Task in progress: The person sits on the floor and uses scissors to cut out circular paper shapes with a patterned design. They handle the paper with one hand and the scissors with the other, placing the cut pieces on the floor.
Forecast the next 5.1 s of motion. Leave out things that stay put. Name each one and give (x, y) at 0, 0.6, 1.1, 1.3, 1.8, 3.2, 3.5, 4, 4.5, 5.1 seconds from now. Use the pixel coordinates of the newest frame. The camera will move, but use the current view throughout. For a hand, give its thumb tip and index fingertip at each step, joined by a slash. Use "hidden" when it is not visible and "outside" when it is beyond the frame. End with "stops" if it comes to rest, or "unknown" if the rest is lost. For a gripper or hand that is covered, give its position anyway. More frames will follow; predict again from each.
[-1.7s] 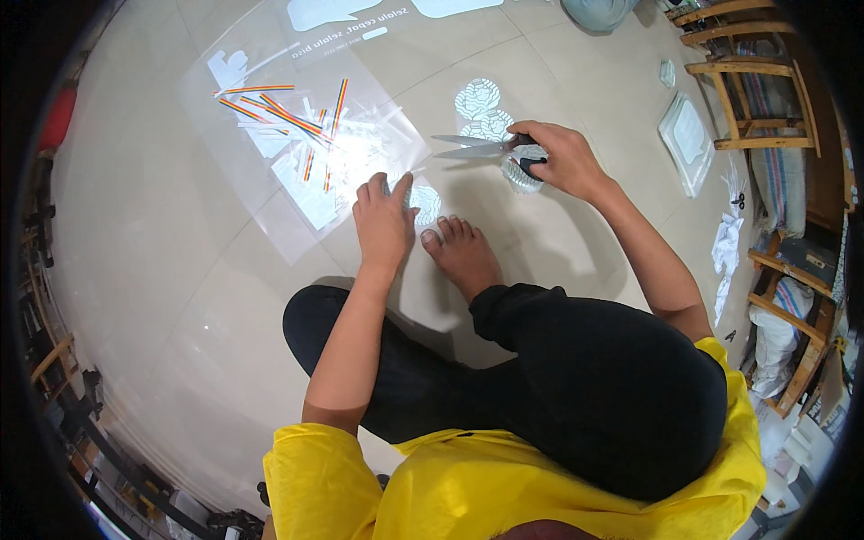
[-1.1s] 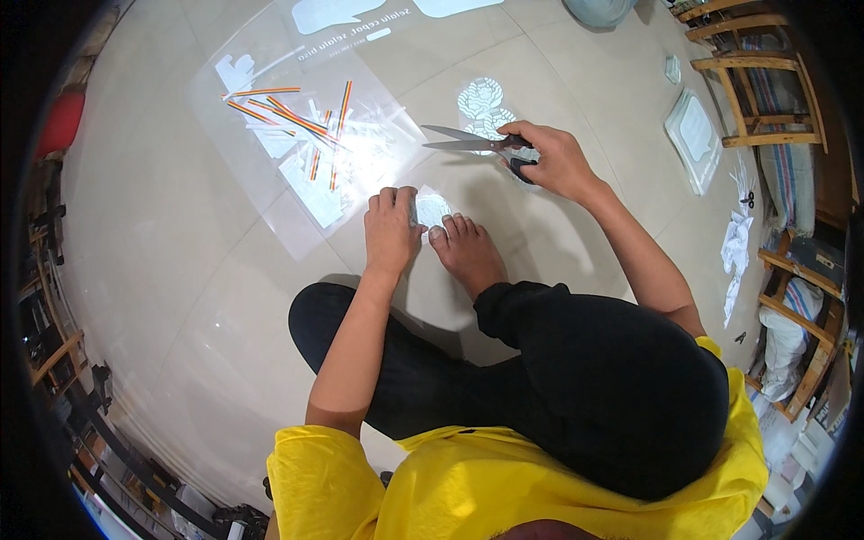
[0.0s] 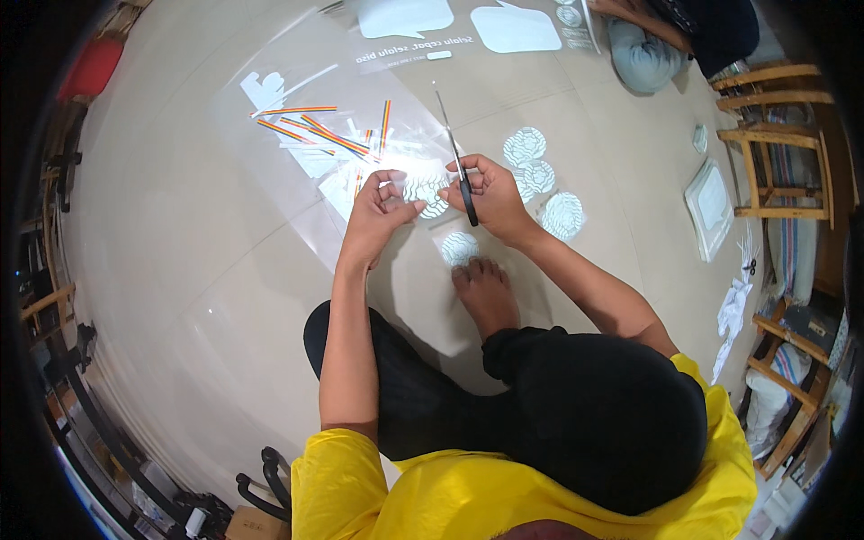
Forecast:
black-handled scissors: (459, 169) (434, 180) (428, 204) (429, 203) (431, 202) (432, 200) (430, 193) (429, 190) (425, 185) (448, 138)
round patterned paper cutout: (427, 193) (362, 156) (365, 155) (367, 154) (370, 154) (373, 153) (377, 155) (380, 156) (383, 161) (401, 180)
left hand: (419, 202)/(405, 179) (371, 159)/(376, 154) (368, 157)/(375, 155) (371, 158)/(378, 155) (373, 157)/(380, 151) (379, 158)/(384, 153) (382, 159)/(387, 153) (385, 162)/(391, 157) (388, 165)/(392, 160) (404, 181)/(402, 172)
right hand: (442, 194)/(450, 171) (417, 194)/(422, 182) (417, 223)/(419, 213) (419, 220)/(419, 212) (422, 220)/(422, 212) (419, 215)/(423, 210) (415, 208)/(419, 204) (412, 205)/(419, 200) (407, 199)/(414, 194) (424, 157)/(433, 141)

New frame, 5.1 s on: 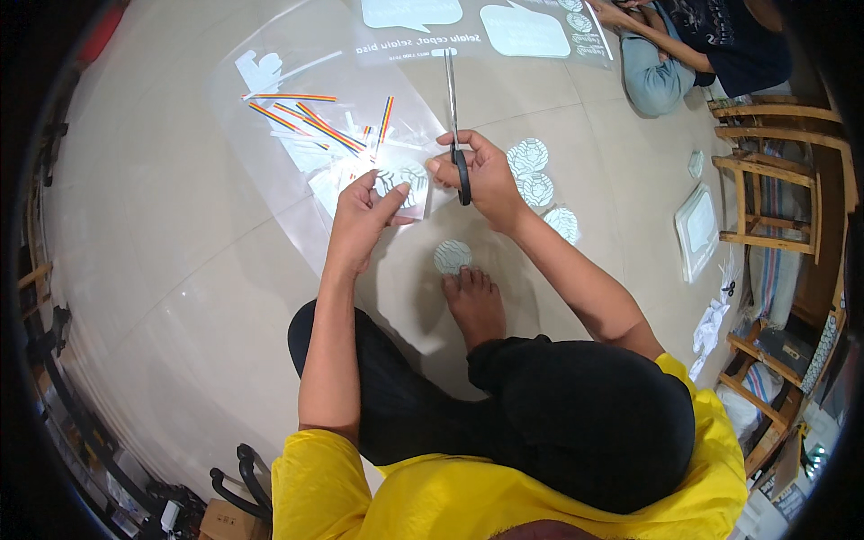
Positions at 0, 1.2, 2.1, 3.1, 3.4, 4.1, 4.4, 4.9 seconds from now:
black-handled scissors: (456, 146) (441, 226) (442, 223) (441, 221) (439, 215) (426, 195) (429, 185) (450, 146)
round patterned paper cutout: (402, 185) (382, 164) (386, 165) (389, 166) (389, 166) (385, 169) (385, 168) (430, 197)
left hand: (406, 187)/(403, 175) (389, 167)/(390, 156) (393, 167)/(392, 159) (395, 168)/(393, 159) (395, 168)/(394, 160) (389, 169)/(388, 160) (390, 167)/(388, 159) (431, 200)/(427, 188)
right hand: (431, 164)/(439, 146) (428, 246)/(430, 232) (426, 241)/(429, 229) (424, 236)/(429, 227) (421, 230)/(426, 223) (410, 209)/(414, 206) (412, 200)/(418, 194) (430, 169)/(434, 143)

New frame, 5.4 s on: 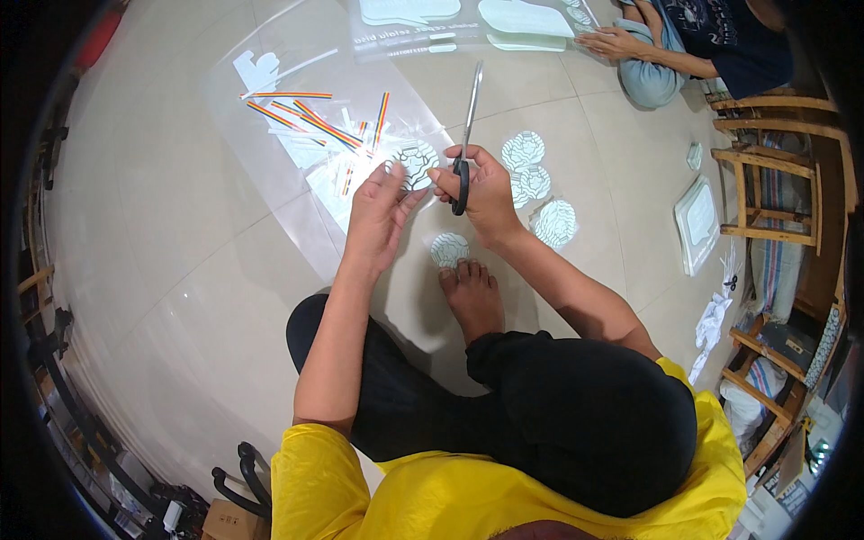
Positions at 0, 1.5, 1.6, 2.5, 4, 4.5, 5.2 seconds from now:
black-handled scissors: (463, 155) (442, 220) (442, 220) (434, 203) (482, 163) (511, 194) (554, 203)
round patterned paper cutout: (413, 165) (383, 158) (383, 158) (382, 162) (442, 167) (472, 205) (555, 223)
left hand: (402, 165)/(410, 156) (387, 163)/(392, 154) (387, 163)/(392, 155) (387, 165)/(391, 158) (417, 180)/(432, 171) (445, 202)/(445, 201) (440, 246)/(432, 215)
right hand: (433, 174)/(445, 157) (427, 236)/(429, 226) (427, 236)/(428, 226) (417, 220)/(422, 214) (452, 178)/(460, 158) (485, 209)/(494, 188) (571, 221)/(563, 204)

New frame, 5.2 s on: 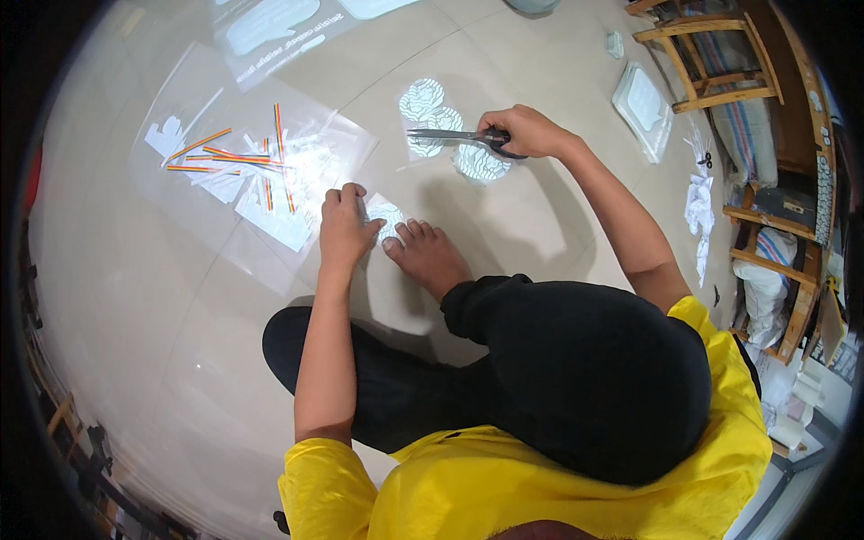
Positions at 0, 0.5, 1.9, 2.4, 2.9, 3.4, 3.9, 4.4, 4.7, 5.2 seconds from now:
black-handled scissors: (475, 136) (485, 105) (335, 188) (331, 186) (330, 184) (328, 177) (334, 128) (345, 110) (343, 175) (339, 180)
round patterned paper cutout: (386, 220) (386, 213) (251, 162) (249, 163) (252, 163) (256, 162) (275, 162) (280, 159) (270, 160) (269, 163)
left hand: (379, 220)/(360, 194) (380, 219)/(366, 202) (263, 162)/(266, 156) (265, 162)/(268, 156) (269, 162)/(271, 157) (273, 161)/(274, 154) (290, 162)/(291, 156) (297, 162)/(296, 155) (283, 161)/(284, 155) (286, 162)/(284, 154)
right hand: (499, 148)/(485, 134) (493, 127)/(490, 104) (327, 208)/(328, 199) (319, 209)/(326, 197) (317, 204)/(324, 195) (314, 198)/(322, 189) (318, 156)/(324, 141) (326, 139)/(332, 123) (332, 197)/(335, 186) (327, 200)/(332, 190)

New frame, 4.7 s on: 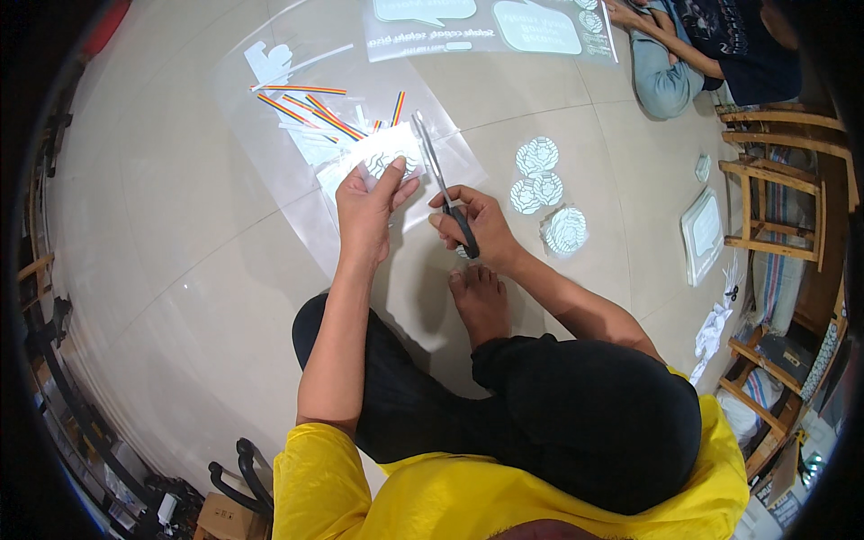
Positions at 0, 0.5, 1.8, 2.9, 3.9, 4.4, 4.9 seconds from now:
black-handled scissors: (447, 200) (442, 202) (442, 201) (478, 148) (451, 225) stops
round patterned paper cutout: (394, 157) (394, 158) (397, 159) (432, 187) (386, 162) stops
left hand: (400, 161)/(398, 152) (404, 164)/(400, 152) (407, 166)/(403, 155) (427, 188)/(420, 172) (395, 160)/(397, 152) stops
right hand: (431, 218)/(433, 205) (425, 218)/(429, 208) (425, 216)/(430, 213) (454, 172)/(459, 150) (434, 242)/(438, 228) stops

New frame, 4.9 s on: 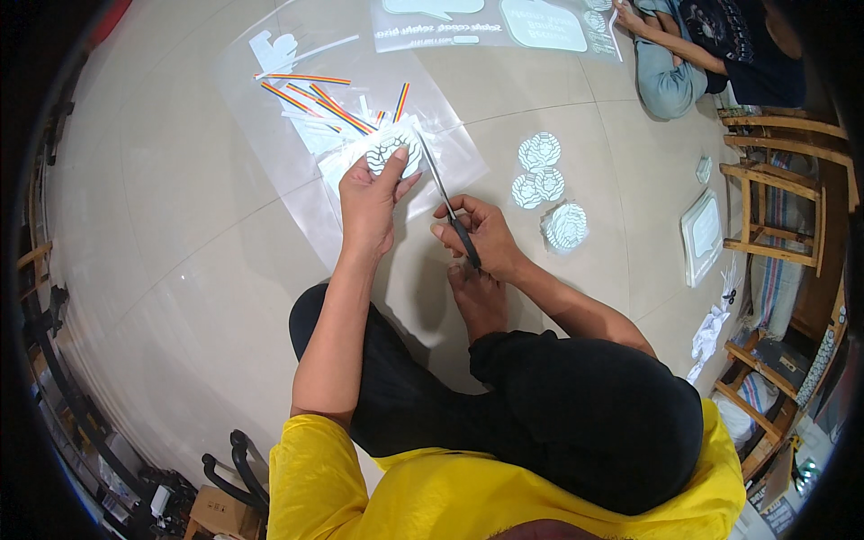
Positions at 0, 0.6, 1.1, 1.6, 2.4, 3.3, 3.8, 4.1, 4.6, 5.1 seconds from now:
black-handled scissors: (451, 212) (452, 215) (449, 203) (443, 194) (485, 167) (549, 203) (571, 198) (575, 189) (523, 209) (499, 185)
round patterned paper cutout: (393, 151) (393, 152) (396, 151) (393, 150) (426, 145) (527, 211) (586, 233) stops
round patterned paper cutout: (473, 236) (473, 236) (473, 236) (473, 236) (473, 236) (473, 236) (473, 236) (473, 236) (475, 226) (468, 210)
left hand: (403, 150)/(405, 144) (402, 149)/(404, 145) (406, 153)/(404, 144) (403, 151)/(402, 145) (391, 148)/(407, 141) (493, 221)/(494, 221) (464, 244)/(463, 209) (469, 244)/(466, 207) (466, 235)/(470, 209) (462, 224)/(462, 183)
right hand: (435, 229)/(438, 219) (435, 232)/(439, 223) (430, 218)/(437, 213) (424, 206)/(430, 204) (461, 177)/(466, 162) (524, 212)/(537, 193) (584, 219)/(583, 200) (576, 213)/(584, 193) (522, 234)/(528, 208) (486, 212)/(494, 189)

